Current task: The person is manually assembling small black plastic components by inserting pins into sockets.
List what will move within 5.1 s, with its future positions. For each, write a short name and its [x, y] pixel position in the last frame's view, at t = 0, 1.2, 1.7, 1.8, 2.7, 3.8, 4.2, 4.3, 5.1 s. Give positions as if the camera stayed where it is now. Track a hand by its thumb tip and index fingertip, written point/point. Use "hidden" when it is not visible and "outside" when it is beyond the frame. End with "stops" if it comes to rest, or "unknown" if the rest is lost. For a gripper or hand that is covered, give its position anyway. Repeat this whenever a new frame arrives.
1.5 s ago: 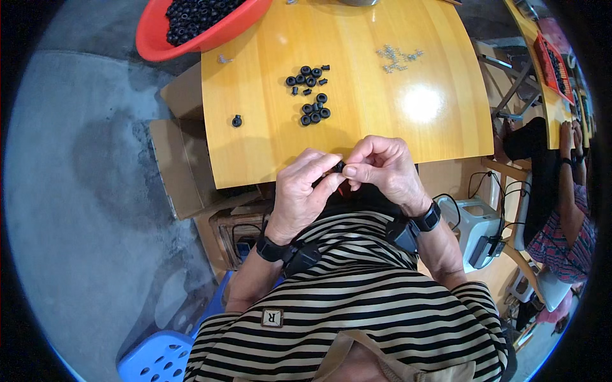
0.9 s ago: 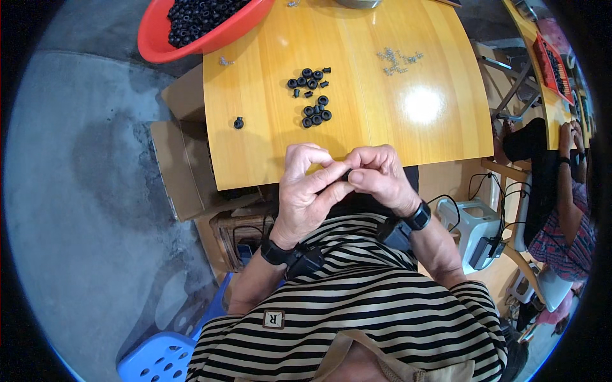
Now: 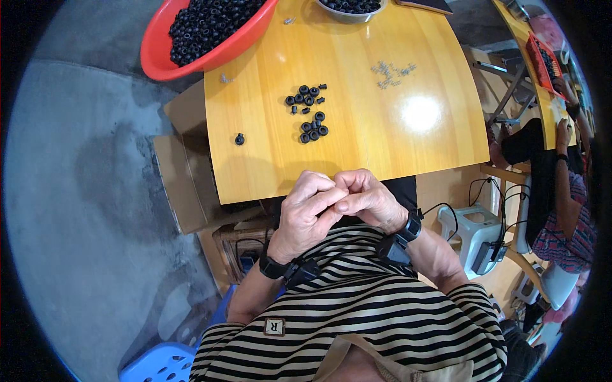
black plastic socket with pin: hidden [273, 173] [241, 147] stops
round black plastic socket: [323, 131] [323, 131] [323, 131] [323, 131] [343, 152] [334, 166] stops
tiny metal spring: hidden hidden hidden hidden hidden hidden [379, 107] [379, 107] [363, 106]
left hand: [346, 205]/[346, 195] [277, 179]/[271, 166] [246, 152]/[239, 152] [248, 151]/[238, 151] [326, 170]/[322, 155] [333, 173]/[330, 160] stops
right hand: [339, 207]/[349, 201] [331, 171]/[330, 177] [352, 149]/[352, 152] [349, 144]/[349, 144] [347, 155]/[348, 138] [389, 108]/[386, 87] [387, 117]/[387, 106] [386, 115]/[385, 106] [389, 123]/[392, 113]

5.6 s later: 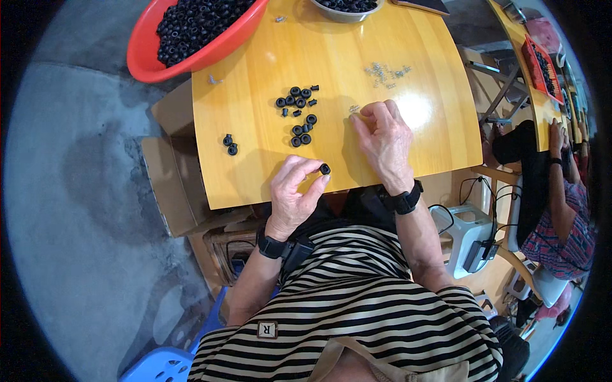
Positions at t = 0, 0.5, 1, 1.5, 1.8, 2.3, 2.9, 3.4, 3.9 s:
round black plastic socket: [325, 169] [325, 169] [324, 169] [325, 168] [324, 168] [329, 174] [333, 182] [331, 183] [322, 180]
tiny metal spring: [352, 109] [352, 109] [352, 109] [353, 114] [349, 135] [340, 176] [335, 181] [332, 184] [322, 180]
tiny metal spring: [356, 108] [356, 109] [367, 100] [369, 118] stops
right hand: [359, 116]/[364, 112] [359, 113]/[365, 115] [372, 108]/[376, 107] [362, 120]/[366, 119] [357, 119]/[362, 117] [350, 177]/[347, 172] [340, 184]/[343, 180] [343, 172]/[336, 176] [341, 157]/[333, 158]

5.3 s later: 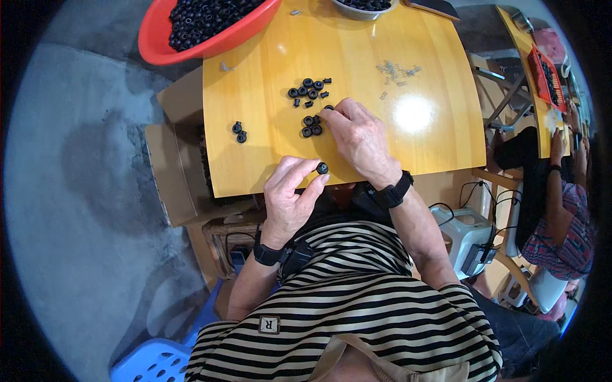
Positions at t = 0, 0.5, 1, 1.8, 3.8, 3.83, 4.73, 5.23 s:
round black plastic socket: hidden [324, 168] [324, 169] [332, 167] [340, 181] stops
round black plastic socket: [329, 109] [333, 110] [344, 112] [342, 117] stops
small black plastic pin: hidden hidden [342, 119] [346, 125] [353, 180] stops
tiny metal spring: hidden [326, 169] [325, 169] [332, 167] [340, 181] [340, 181] hidden hidden
right hand: [337, 126]/[327, 116] [337, 127]/[329, 118] [342, 130]/[344, 123] [349, 127]/[355, 124] [353, 188]/[353, 175] stops

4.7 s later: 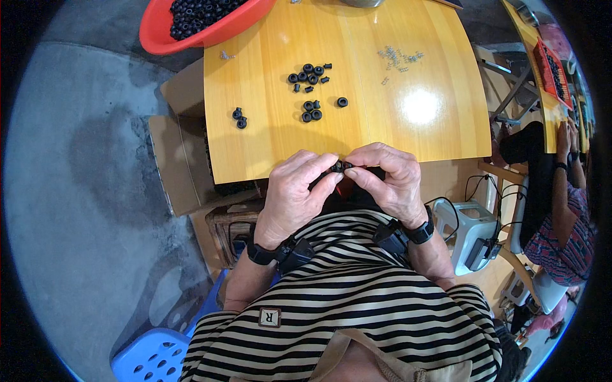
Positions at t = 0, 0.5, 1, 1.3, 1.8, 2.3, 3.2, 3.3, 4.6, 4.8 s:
left hand: [336, 175]/[336, 157] [339, 177]/[337, 158] [343, 180]/[342, 158] [343, 179]/[342, 158] [342, 176]/[342, 156] [341, 179]/[341, 158] [341, 180]/[345, 161] [342, 179]/[345, 161] [355, 200]/[353, 186] [351, 200]/[353, 186]
right hand: [350, 174]/[349, 164] [352, 175]/[353, 164] [358, 177]/[358, 166] [356, 177]/[357, 165] [356, 177]/[358, 164] [354, 179]/[356, 166] [355, 177]/[353, 168] [355, 177]/[354, 168] [348, 195]/[347, 196] [345, 194]/[343, 194]

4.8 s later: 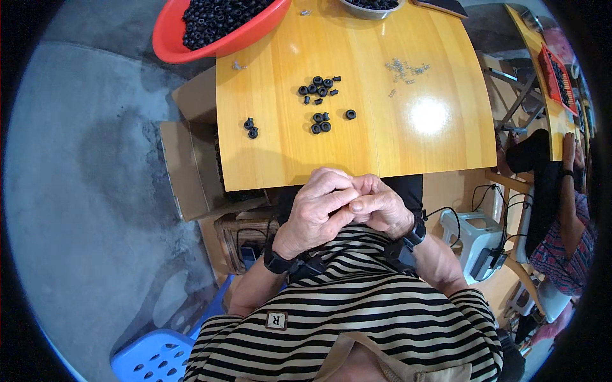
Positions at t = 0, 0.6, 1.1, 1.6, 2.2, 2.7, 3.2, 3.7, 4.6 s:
left hand: [357, 210]/[359, 196] [352, 213]/[353, 200] [352, 213]/[354, 198] [346, 208]/[348, 192] [336, 188]/[336, 173] [337, 199]/[336, 185] [339, 193]/[335, 175] [341, 192]/[335, 172] [338, 196]/[336, 175]
right hand: [351, 204]/[350, 204] [350, 208]/[345, 207] [343, 206]/[343, 209] [342, 198]/[337, 205] [340, 186]/[345, 189] [342, 190]/[349, 189] [346, 189]/[344, 180] [351, 189]/[348, 179] [355, 186]/[352, 176]

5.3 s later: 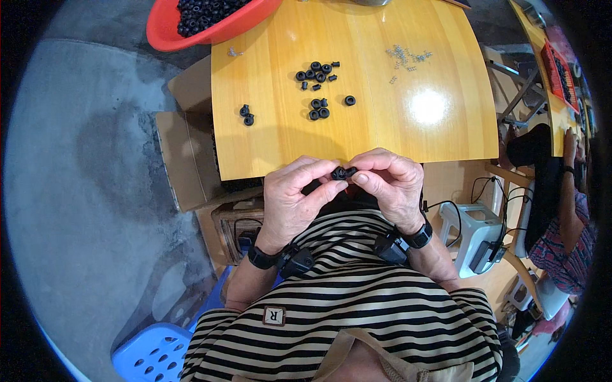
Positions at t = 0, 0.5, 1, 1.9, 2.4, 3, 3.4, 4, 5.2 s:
round black plastic socket: [338, 174] [339, 175] [339, 176] [340, 171] [352, 178] hidden hidden hidden hidden
left hand: [340, 185]/[337, 166] [342, 185]/[338, 165] [339, 188]/[338, 163] [337, 178]/[340, 162] [352, 187]/[354, 168] [352, 194]/[354, 181] [348, 197]/[350, 184] [349, 208]/[347, 194] [346, 211]/[347, 199]
right hand: [355, 177]/[353, 166] [351, 181]/[352, 169] [353, 182]/[353, 171] [349, 178]/[351, 170] [353, 182]/[350, 180] [342, 193]/[341, 193] [335, 196]/[344, 197] [338, 201]/[342, 205] [336, 204]/[331, 205]

